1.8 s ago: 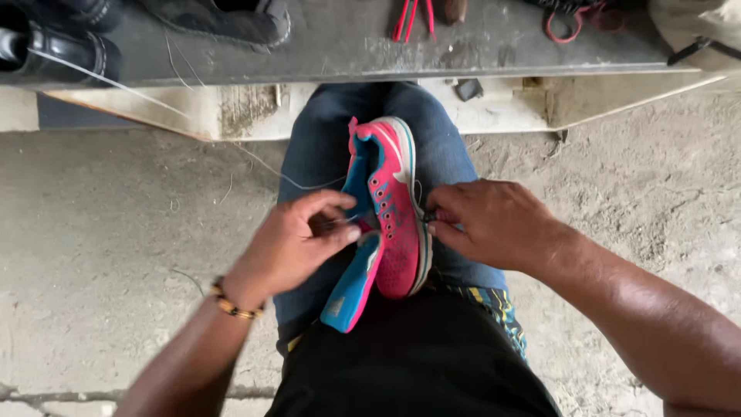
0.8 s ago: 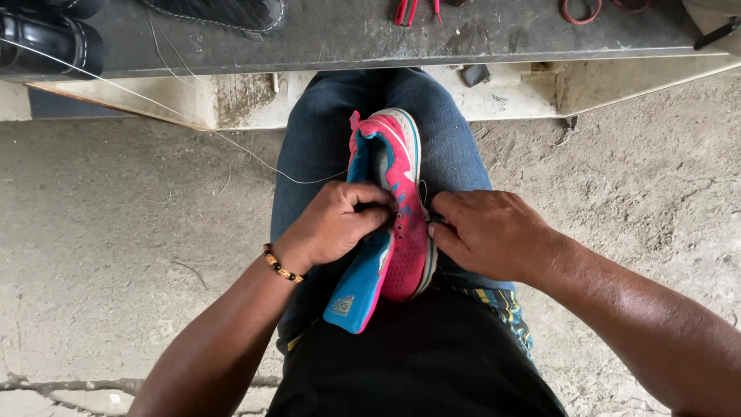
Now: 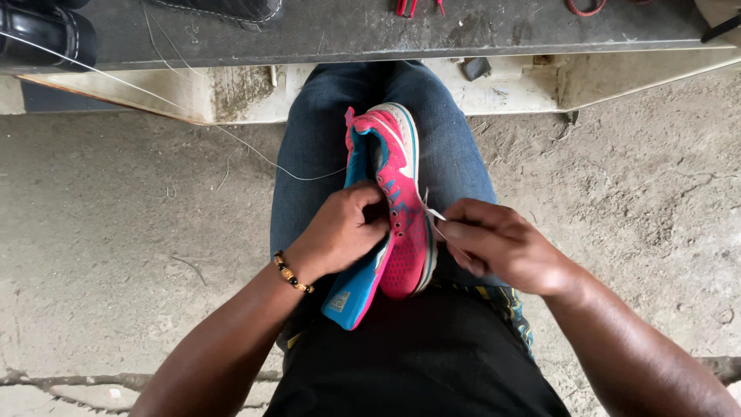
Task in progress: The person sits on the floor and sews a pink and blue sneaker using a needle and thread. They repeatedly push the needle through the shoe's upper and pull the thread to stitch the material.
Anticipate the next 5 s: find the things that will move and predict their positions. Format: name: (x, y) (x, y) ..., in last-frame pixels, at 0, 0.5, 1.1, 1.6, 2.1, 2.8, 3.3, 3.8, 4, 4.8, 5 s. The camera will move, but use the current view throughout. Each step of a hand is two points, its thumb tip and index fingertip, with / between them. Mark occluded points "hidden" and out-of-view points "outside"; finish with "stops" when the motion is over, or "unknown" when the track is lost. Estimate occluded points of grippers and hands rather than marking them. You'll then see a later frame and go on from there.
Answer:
stitching awl: (441, 218) (452, 207) (459, 212) (522, 240) hidden hidden hidden (467, 241) (469, 240) (435, 229) (439, 229)
white thread: (301, 178) (347, 205) (351, 206) (351, 207) (350, 207) (347, 208) (326, 201) (307, 201) stops
left hand: (391, 221)/(394, 208) (329, 204)/(338, 196) (333, 201)/(341, 194) (331, 204)/(337, 210) (330, 205)/(334, 212) (348, 222)/(327, 209) (289, 199)/(271, 207) (409, 232)/(417, 221) (404, 229)/(390, 236) (408, 236)/(373, 244) (405, 237)/(384, 241)
right hand: (449, 225)/(448, 217) (446, 215)/(441, 195) (457, 216)/(454, 202) (532, 226)/(502, 235) unknown

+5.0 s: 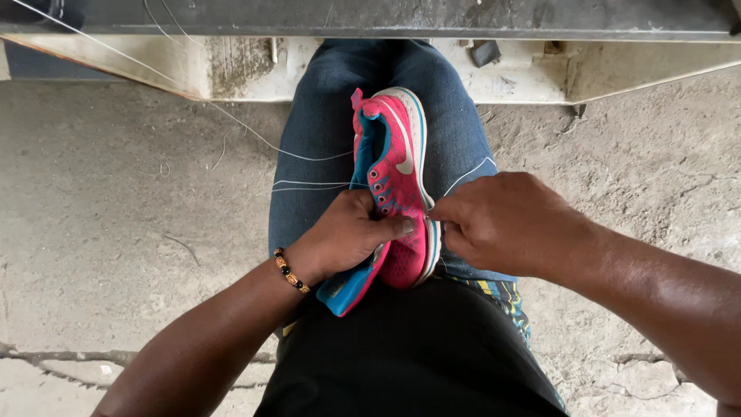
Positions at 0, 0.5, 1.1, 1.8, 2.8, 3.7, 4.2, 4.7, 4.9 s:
stitching awl: (445, 217) (457, 218) (435, 221) (463, 199) (444, 212) (452, 208) (455, 201) hidden hidden
white thread: (308, 183) (308, 183) (308, 183) (348, 191) (317, 158) (326, 183) (348, 193) (341, 205) (351, 230)
left hand: (408, 224)/(386, 227) (399, 227)/(392, 225) (404, 227)/(387, 234) (335, 217)/(332, 193) (374, 220)/(384, 223) (288, 172)/(289, 163) (339, 199)/(339, 178) (305, 205)/(301, 213) (289, 241)/(297, 251)
right hand: (451, 226)/(446, 228) (452, 224)/(450, 211) (434, 225)/(429, 209) (454, 211)/(453, 195) (436, 222)/(446, 204) (462, 217)/(446, 206) (456, 208)/(450, 199) unknown

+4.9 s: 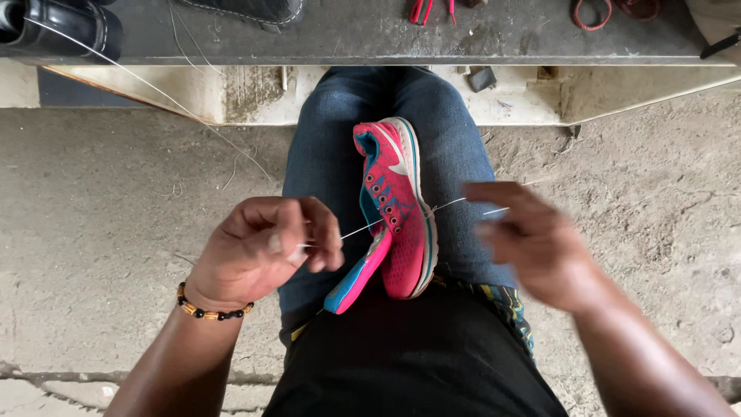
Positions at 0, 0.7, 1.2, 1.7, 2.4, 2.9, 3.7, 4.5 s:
stitching awl: hidden hidden (535, 226) (479, 243) (479, 243) (479, 241) (465, 228) (452, 216)
white thread: (357, 231) (366, 210) (459, 210) (304, 209) (304, 209) (304, 209) (304, 209) (360, 203)
left hand: (301, 238)/(308, 248) (352, 216)/(323, 213) (375, 207)/(377, 204) (411, 227)/(413, 222) (409, 236)/(419, 223) (410, 237)/(419, 228) (409, 239)/(416, 232) (356, 223)/(337, 210)
right hand: (501, 231)/(493, 235) (415, 239)/(449, 231) (480, 216)/(485, 200) (465, 251)/(455, 235) (465, 242)/(449, 224) (466, 236)/(445, 225) (455, 236)/(454, 225) (443, 233)/(446, 213)

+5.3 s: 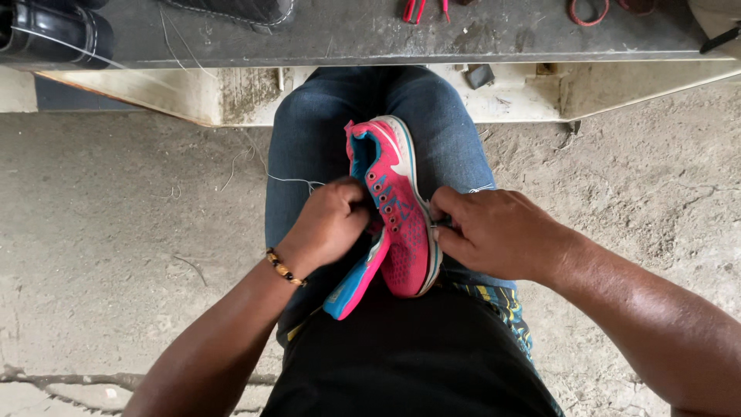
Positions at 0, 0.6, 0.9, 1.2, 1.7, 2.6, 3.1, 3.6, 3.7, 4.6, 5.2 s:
stitching awl: (443, 221) (451, 225) (447, 224) (448, 223) (445, 224) (477, 220) (518, 213) (448, 211) (467, 214) (723, 248) (520, 253)
white thread: (299, 181) (312, 179) (323, 195) (356, 195) (306, 180) (314, 184) (317, 185) (327, 189) (331, 188) (349, 215) (356, 228)
left hand: (367, 210)/(371, 209) (366, 218)/(372, 214) (256, 188)/(265, 183) (294, 186)/(305, 180) (386, 222)/(391, 228) (384, 230)/(389, 233) (380, 223)/(384, 218) (287, 180)/(284, 169) (296, 184)/(295, 170) (316, 210)/(323, 209) (359, 235)/(365, 228)
right hand: (436, 232)/(444, 216) (441, 237)/(454, 220) (443, 236)/(447, 221) (444, 237)/(446, 220) (437, 232)/(448, 219) (440, 235)/(490, 217) (527, 200)/(493, 211) (447, 217)/(447, 203) (451, 218)/(451, 206) (690, 253)/(693, 275) (500, 235)/(490, 253)

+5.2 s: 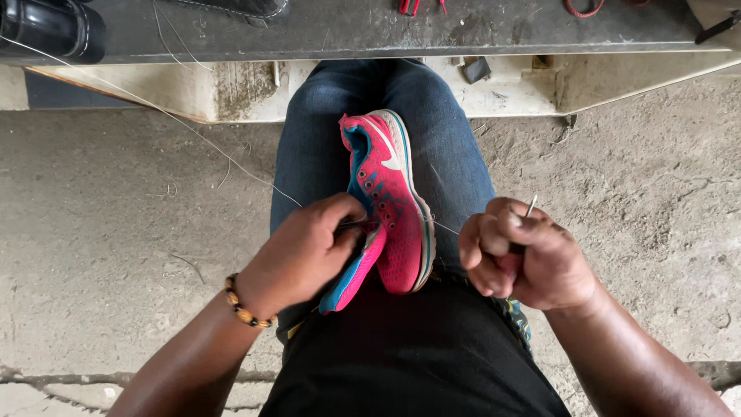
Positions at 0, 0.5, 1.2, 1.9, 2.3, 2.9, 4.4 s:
pink and blue sneaker: (391, 203) (392, 203) (392, 198) (369, 202) (396, 192) stops
stitching awl: (516, 246) (498, 252) (478, 258) (440, 234) (468, 231) stops
white thread: (353, 224) (357, 207) (286, 210) (256, 196) (235, 172) stops
left hand: (356, 231)/(362, 224) (338, 206)/(305, 212) (390, 206)/(378, 212) (166, 191)/(180, 191) (217, 196)/(245, 192) (345, 234)/(301, 186) (360, 144)/(336, 88)
right hand: (496, 228)/(487, 246) (416, 236)/(450, 234) (444, 264)/(448, 222) (414, 252)/(423, 216) (434, 245)/(441, 225) (434, 249)/(443, 225) (437, 244)/(444, 220)

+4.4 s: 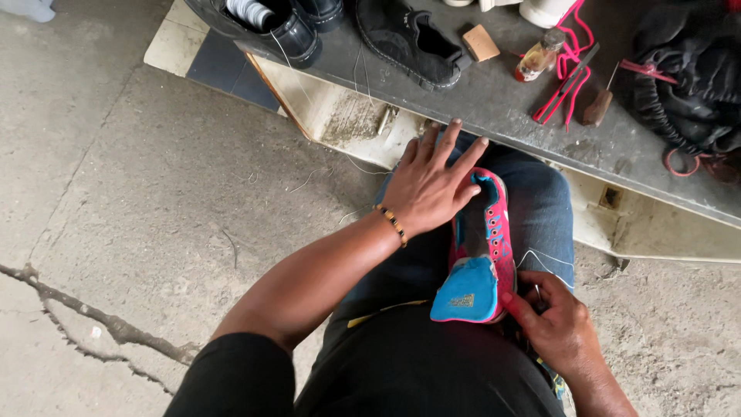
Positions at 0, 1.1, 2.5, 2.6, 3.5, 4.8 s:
pink and blue sneaker: (483, 246) (480, 252) (482, 250) (480, 250) (485, 240) (475, 262)
left hand: (474, 191)/(479, 144) (517, 169)/(529, 131) (514, 169)/(521, 136) (512, 169)/(519, 137) (458, 253)/(458, 215) (461, 246)/(454, 226)
right hand: (505, 297)/(515, 281) (501, 297)/(511, 283) (503, 296)/(513, 282) (502, 296)/(513, 283) (510, 294)/(520, 276) (400, 206)/(415, 173)

